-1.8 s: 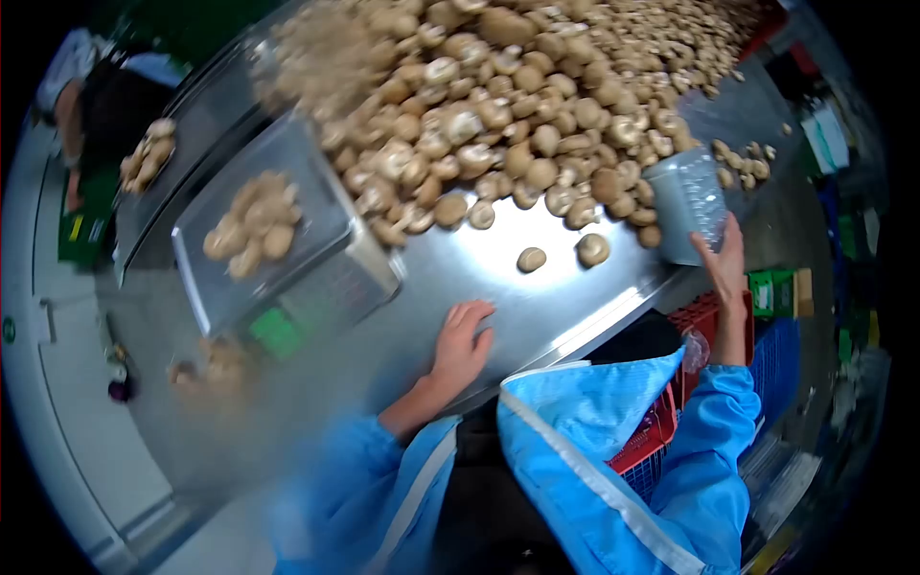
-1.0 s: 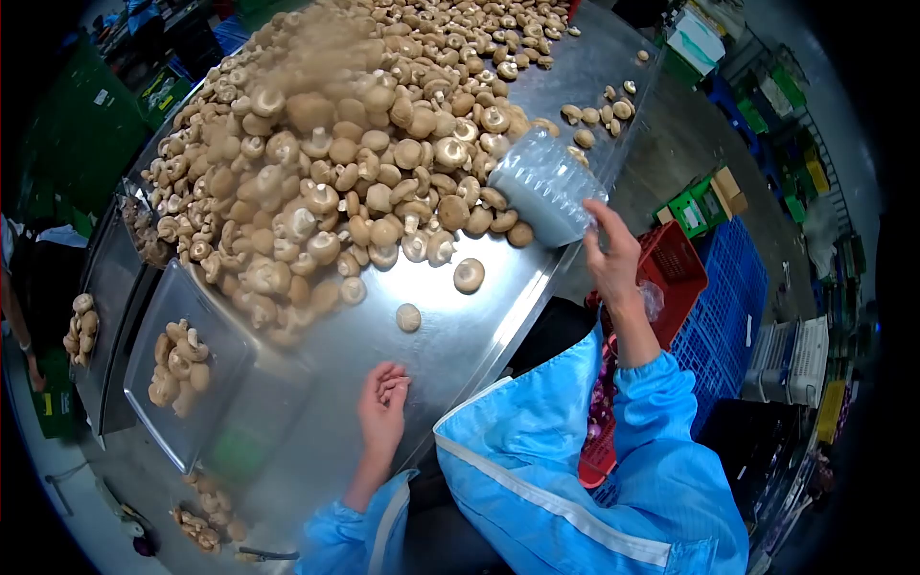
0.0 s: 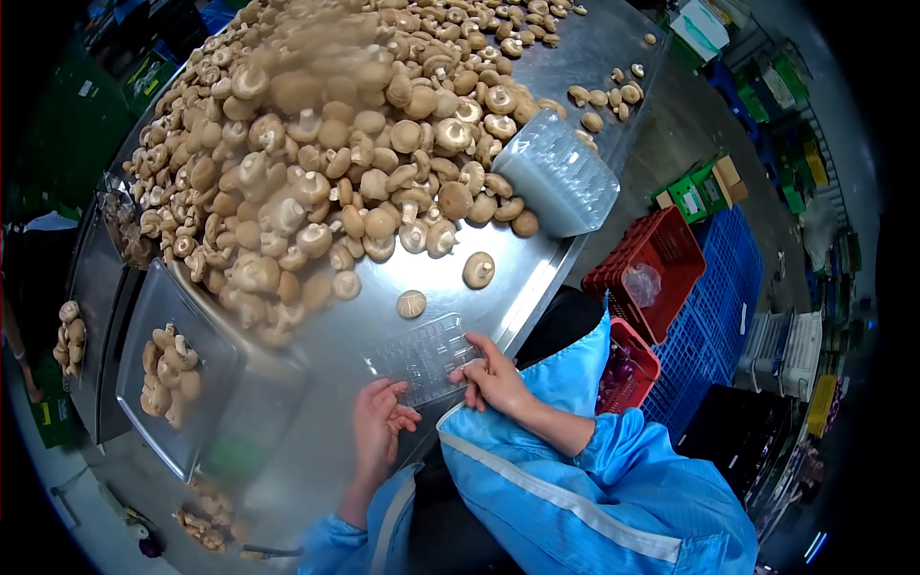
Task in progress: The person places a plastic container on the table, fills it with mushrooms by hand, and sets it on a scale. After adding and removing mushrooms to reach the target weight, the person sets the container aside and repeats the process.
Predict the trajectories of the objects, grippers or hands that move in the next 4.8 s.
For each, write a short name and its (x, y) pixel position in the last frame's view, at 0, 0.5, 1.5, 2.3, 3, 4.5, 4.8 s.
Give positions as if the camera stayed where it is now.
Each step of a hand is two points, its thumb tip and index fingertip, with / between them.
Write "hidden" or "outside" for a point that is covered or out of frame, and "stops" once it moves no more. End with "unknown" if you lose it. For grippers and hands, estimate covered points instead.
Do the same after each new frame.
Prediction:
clear plastic container: (170, 374) (170, 374) (170, 374) (170, 374) (170, 374) (152, 376) (101, 361)
clear plastic container: (424, 359) (415, 263) (390, 231) (393, 338) (390, 361) (349, 365) (306, 360)
left hand: (388, 391)/(384, 380) (384, 278)/(378, 270) (345, 251)/(350, 243) (358, 374)/(351, 356) (361, 419)/(351, 397) (161, 420)/(160, 418) (116, 408)/(119, 403)
right hand: (465, 367)/(465, 337) (456, 238)/(443, 226) (435, 224)/(423, 210) (451, 340)/(441, 326) (455, 333)/(458, 289) (408, 328)/(392, 317) (355, 322)/(341, 308)

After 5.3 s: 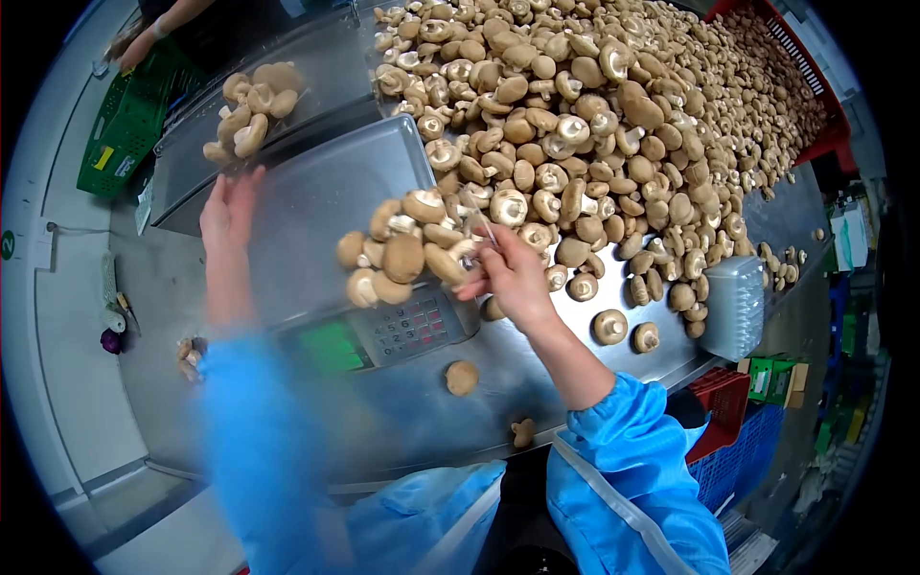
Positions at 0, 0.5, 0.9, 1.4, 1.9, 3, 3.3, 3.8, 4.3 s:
clear plastic container: (410, 249) (360, 238) stops
brown mushroom: (523, 430) (523, 430) (513, 436) (518, 392) (468, 257) (407, 205) stops
flat brown mushroom: (461, 378) (461, 378) (461, 378) (461, 378) (461, 378) (515, 352) (542, 345) (528, 359) (547, 371)
left hand: (221, 175)/(234, 175) (226, 228)/(228, 212) (348, 201)/(335, 165) (473, 400)/(476, 366) (471, 281)/(476, 248) (505, 361)/(505, 338) (534, 349)/(536, 330) (512, 370)/(503, 350) (558, 287)/(549, 269)
right hand: (481, 245)/(471, 230) (501, 298)/(496, 266) (532, 444)/(515, 421) (526, 408)/(526, 382) (545, 375)/(534, 359) (620, 362)/(620, 348) (639, 360)/(657, 334) (646, 348)/(654, 333) (584, 397)/(581, 386)

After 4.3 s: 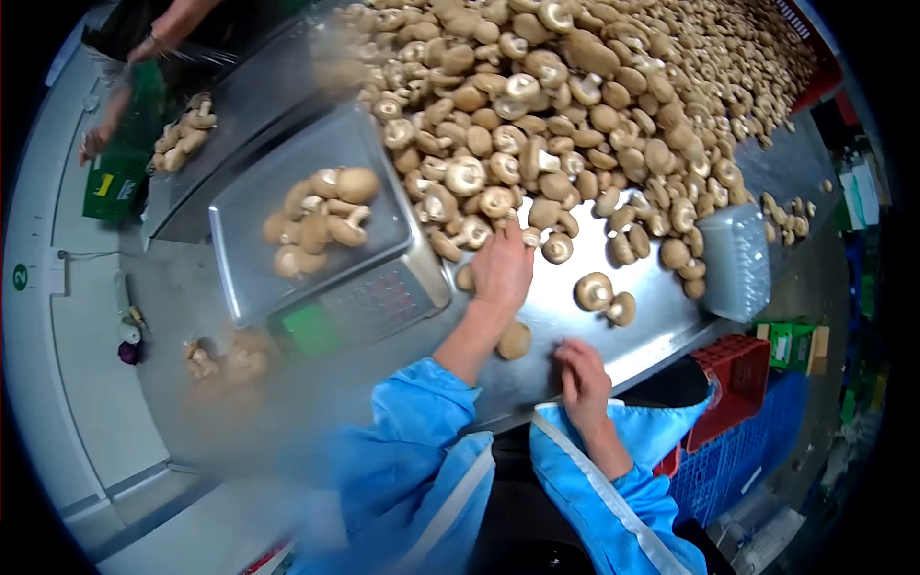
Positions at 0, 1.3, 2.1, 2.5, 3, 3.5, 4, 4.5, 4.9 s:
flat brown mushroom: (513, 339) (513, 339) (517, 261) (478, 265) hidden hidden hidden hidden hidden
left hand: (529, 250)/(516, 233) (300, 256)/(300, 209) (574, 301)/(563, 240) (554, 286)/(524, 233) (533, 264)/(480, 227) (552, 282)/(496, 240) (529, 353)/(506, 307) (534, 348)/(515, 302) (531, 349)/(519, 306)
right hand: (567, 367)/(561, 354) (561, 375)/(552, 367) (559, 374)/(550, 366) (558, 372)/(550, 365) (615, 351)/(628, 329) (628, 288)/(644, 257) (737, 298)/(766, 271) (739, 304)/(766, 265) (736, 305)/(770, 275)

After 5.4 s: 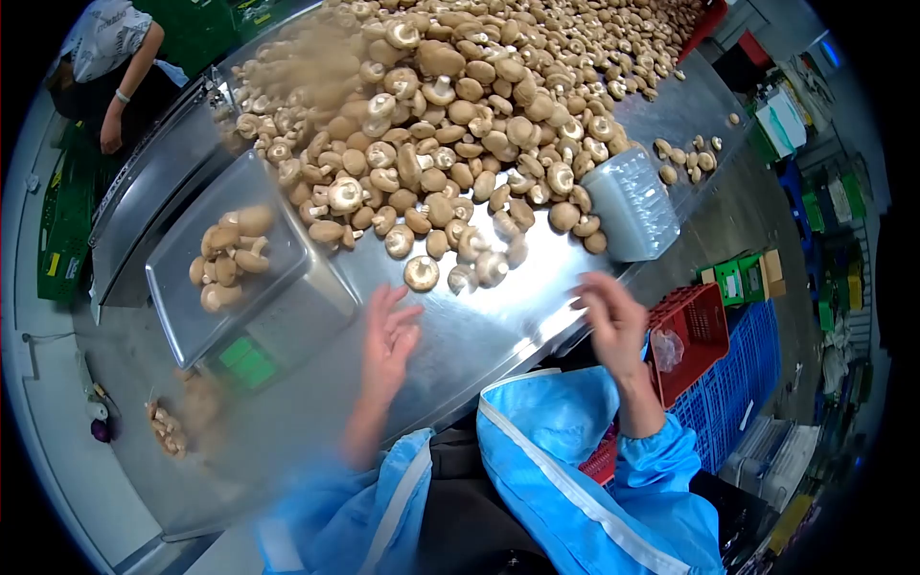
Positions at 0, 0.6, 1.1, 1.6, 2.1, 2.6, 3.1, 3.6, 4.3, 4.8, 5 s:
clear plastic container: (529, 295) (468, 326) (441, 220) (432, 277) (435, 316) (442, 312) (445, 307) (451, 309) (442, 316) (349, 301) (258, 266)
large brown mushroom: hidden hidden hidden hidden (499, 258) (499, 258) (493, 253) (462, 313) (463, 319) (379, 297) (273, 248)
left hand: (417, 330)/(390, 286) (421, 343)/(423, 336) (399, 229)/(404, 224) (395, 299)/(402, 297) (378, 343)/(372, 330) (382, 329)/(381, 315) (402, 319)/(389, 281) (457, 340)/(444, 272) (395, 342)/(392, 335) (299, 332)/(289, 317) (225, 316)/(216, 296)
right hand: (589, 298)/(582, 279) (507, 330)/(510, 305) (482, 212)/(473, 218) (494, 271)/(487, 257) (495, 317)/(497, 295) (497, 314)/(499, 297) (502, 255)/(513, 247) (473, 337)/(478, 319) (501, 331)/(501, 312) (449, 326)/(448, 297) (450, 342)/(443, 328)

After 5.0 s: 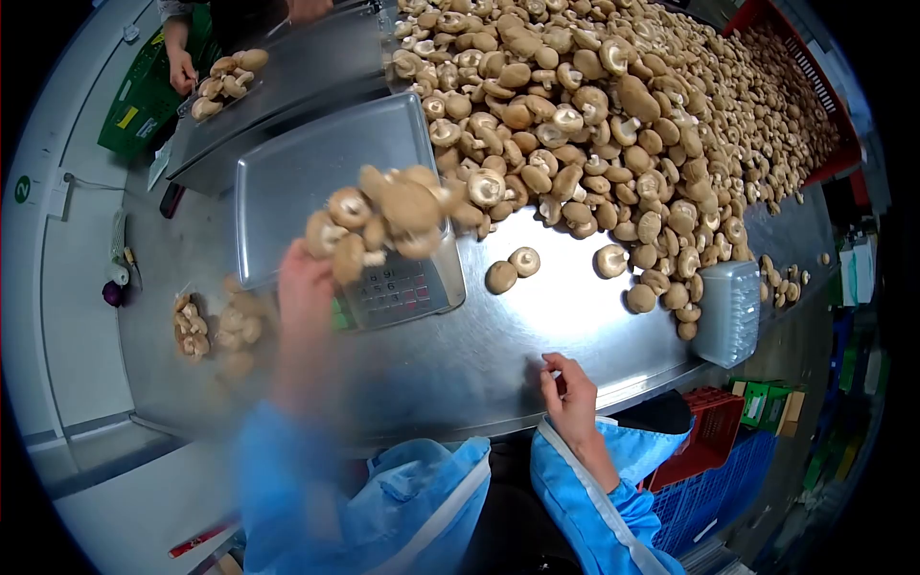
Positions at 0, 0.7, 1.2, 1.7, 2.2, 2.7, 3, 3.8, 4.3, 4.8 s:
clear plastic container: (385, 220) (333, 187) stops
large brown mushroom: (411, 208) (342, 181) (342, 181) (342, 181) (342, 181) (342, 181) (342, 181) hidden hidden hidden
small brown mushroom: (500, 276) (500, 276) (500, 276) (500, 276) (500, 276) (509, 288) (309, 201) hidden hidden hidden
left hand: (327, 257)/(323, 231) (265, 247)/(264, 237) (280, 250)/(279, 238) (482, 332)/(491, 307) (514, 324)/(516, 284) (512, 302)/(509, 265) (326, 212)/(298, 177) (350, 264)/(349, 240) (444, 298)/(451, 276) (502, 331)/(511, 311)
right hand: (546, 374)/(547, 359) (549, 382)/(548, 373) (723, 328)/(748, 313) (719, 336)/(753, 311) (716, 320)/(755, 299) (716, 322)/(754, 299) (716, 322)/(756, 299) (720, 339)/(759, 307) (718, 339)/(760, 308) (727, 355)/(761, 336)

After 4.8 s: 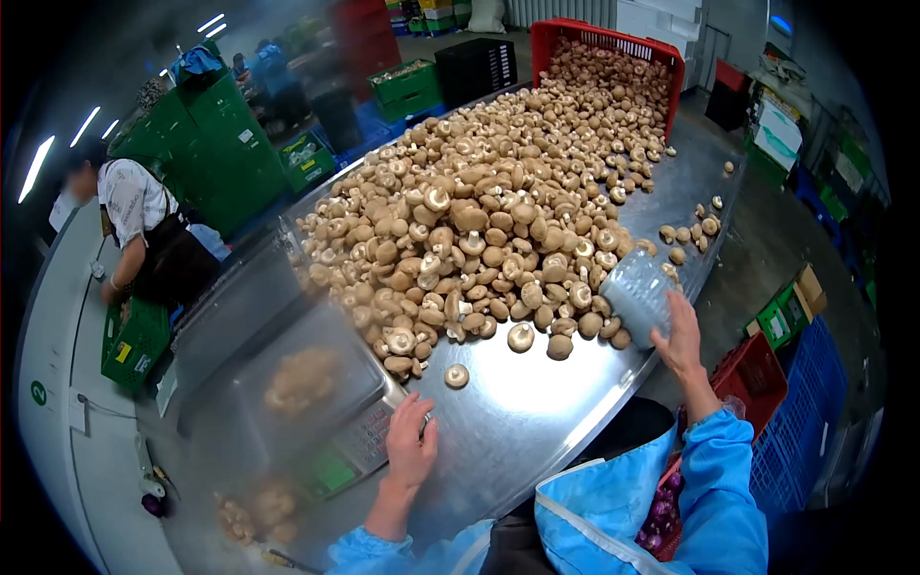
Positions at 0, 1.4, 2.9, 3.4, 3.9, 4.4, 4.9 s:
clear plastic container: hidden (540, 311) (312, 393) stops
round brown mushroom: hidden hidden (441, 366) (439, 370) (342, 402) (315, 383) (315, 383)
brown mushroom: hidden hidden hidden hidden (307, 443) (291, 419) (292, 420)
left hand: (434, 421)/(430, 405) (508, 319)/(509, 310) (283, 423)/(283, 412) (375, 430)/(371, 411) (315, 441)/(300, 427) (304, 424)/(271, 412) (363, 440)/(349, 422)
right hand: (654, 329)/(669, 291) (572, 310)/(567, 310) (385, 377)/(379, 360) (443, 382)/(439, 351) (347, 414)/(344, 395) (340, 365)/(341, 351) (417, 379)/(422, 352)

